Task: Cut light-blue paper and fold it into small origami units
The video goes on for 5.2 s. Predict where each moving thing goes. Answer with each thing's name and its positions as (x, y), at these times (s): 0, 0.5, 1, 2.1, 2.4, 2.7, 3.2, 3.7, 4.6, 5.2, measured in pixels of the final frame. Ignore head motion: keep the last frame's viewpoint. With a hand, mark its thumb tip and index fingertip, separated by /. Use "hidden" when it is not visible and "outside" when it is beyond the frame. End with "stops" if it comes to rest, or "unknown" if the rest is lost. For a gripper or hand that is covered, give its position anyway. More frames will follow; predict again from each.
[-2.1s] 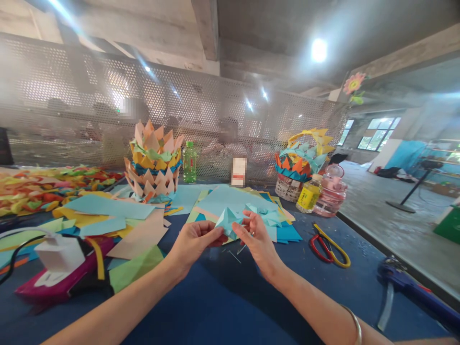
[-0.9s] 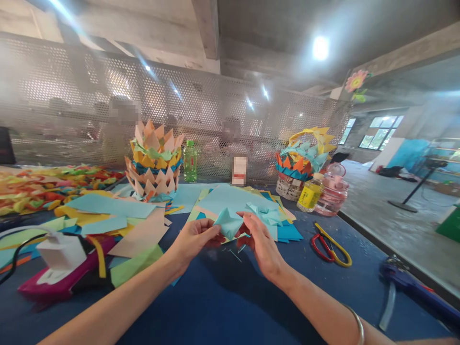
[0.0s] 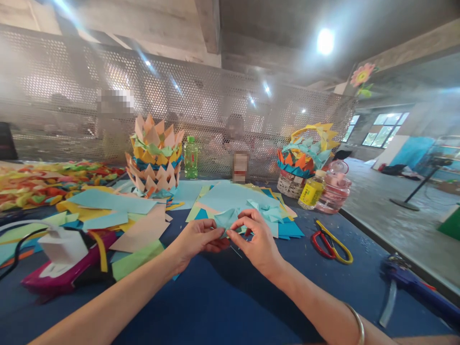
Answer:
light-blue folded origami paper: (226, 221) (229, 220) (225, 217) (227, 222) (225, 219) (220, 214) (220, 216) (223, 216) stops
left hand: (228, 228)/(224, 236) (229, 230)/(226, 237) (225, 224)/(219, 235) (223, 228)/(218, 238) (221, 225)/(216, 234) (218, 221)/(214, 230) (220, 223)/(216, 230) (221, 226)/(221, 229) stops
right hand: (232, 232)/(232, 232) (232, 229)/(236, 234) (242, 179)/(242, 173) (240, 175)/(240, 164) (248, 167)/(247, 156) (243, 185)/(240, 176) (229, 222)/(224, 214) (230, 226)/(226, 225) (230, 227)/(221, 226) (230, 231)/(220, 228)

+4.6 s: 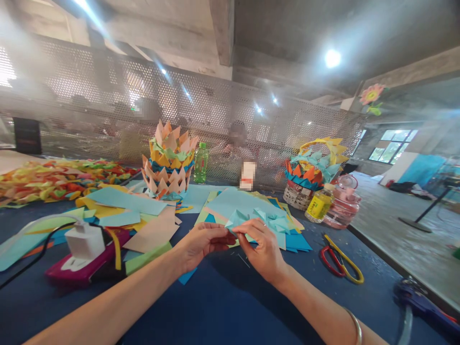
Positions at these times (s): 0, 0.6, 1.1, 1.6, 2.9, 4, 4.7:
left hand: (232, 231)/(233, 236) (232, 230)/(233, 235) (232, 226)/(230, 235) (234, 229)/(231, 238) (230, 223)/(225, 224) (234, 230)/(229, 237) (234, 234)/(230, 237)
right hand: (242, 233)/(233, 232) (241, 237)/(231, 234) (239, 237)/(236, 236) (234, 232)/(232, 233) (239, 232)/(244, 216) (238, 234)/(235, 224) (238, 234)/(236, 232)

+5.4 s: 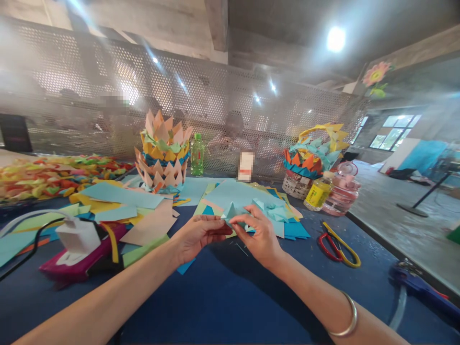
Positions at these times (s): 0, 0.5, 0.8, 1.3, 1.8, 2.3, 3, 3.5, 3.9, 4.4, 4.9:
right hand: (237, 224)/(230, 223) (237, 224)/(231, 222) (237, 225)/(230, 222) (237, 226)/(229, 222) (236, 226)/(228, 224) (237, 228)/(229, 224) (231, 229)/(237, 213) (242, 221)/(238, 208) (236, 227)/(236, 206) (236, 226)/(232, 214) (234, 226)/(232, 226)

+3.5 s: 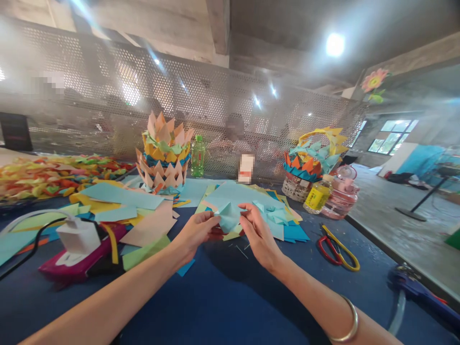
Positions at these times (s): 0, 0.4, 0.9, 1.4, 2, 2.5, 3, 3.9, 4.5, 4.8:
left hand: (228, 218)/(225, 224) (230, 223)/(225, 224) (229, 224)/(225, 227) (233, 229)/(228, 232) (229, 222)/(232, 229) (231, 223)/(231, 229) (233, 223)/(232, 228) (231, 223)/(229, 230) stops
right hand: (243, 223)/(238, 210) (236, 229)/(237, 208) (236, 228)/(233, 216) (235, 228)/(232, 227) (237, 224)/(232, 223) (237, 225)/(232, 223) (238, 224)/(237, 228) (238, 225)/(236, 227) (236, 228)/(228, 224) (236, 228)/(228, 225)

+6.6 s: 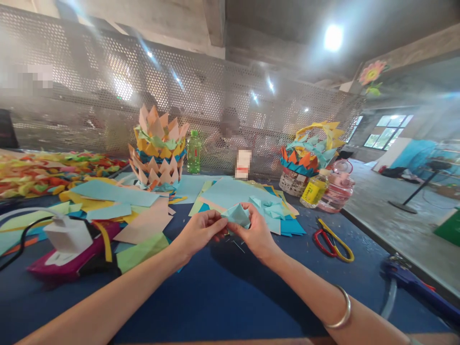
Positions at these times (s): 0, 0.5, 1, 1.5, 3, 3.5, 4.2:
light-blue folded origami paper: (237, 216) (227, 213) (223, 210) (229, 210) stops
left hand: (232, 220)/(226, 228) (228, 215)/(222, 222) (220, 209)/(217, 212) (229, 220)/(225, 219) (221, 210)/(217, 211) (226, 213)/(226, 214) (225, 214)/(221, 216)
right hand: (228, 223)/(236, 211) (238, 212)/(233, 212) (231, 223)/(230, 217) (234, 213)/(238, 220) (238, 209)/(236, 216) (238, 208)/(237, 217) (237, 215)/(240, 221)

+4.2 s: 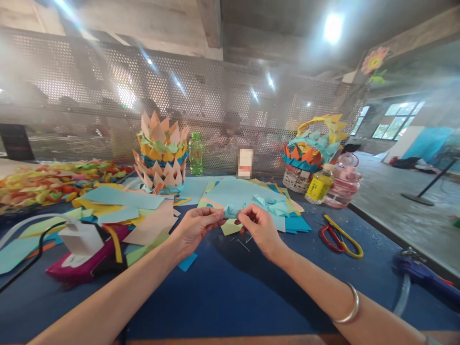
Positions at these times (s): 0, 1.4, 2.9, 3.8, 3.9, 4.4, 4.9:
light-blue folded origami paper: (231, 212) (227, 216) (226, 221) (230, 219) (231, 216) (227, 213) (231, 211)
left hand: (227, 214)/(224, 216) (225, 214)/(219, 211) (225, 227)/(220, 232) (223, 223)/(220, 230) (223, 223)/(220, 229) (221, 219)/(217, 222) (224, 215)/(221, 211)
right hand: (239, 215)/(243, 220) (234, 221)/(238, 215) (230, 227)/(230, 227) (241, 223)/(235, 217) (241, 223)/(235, 218) (237, 219)/(235, 220) (246, 217)/(240, 215)

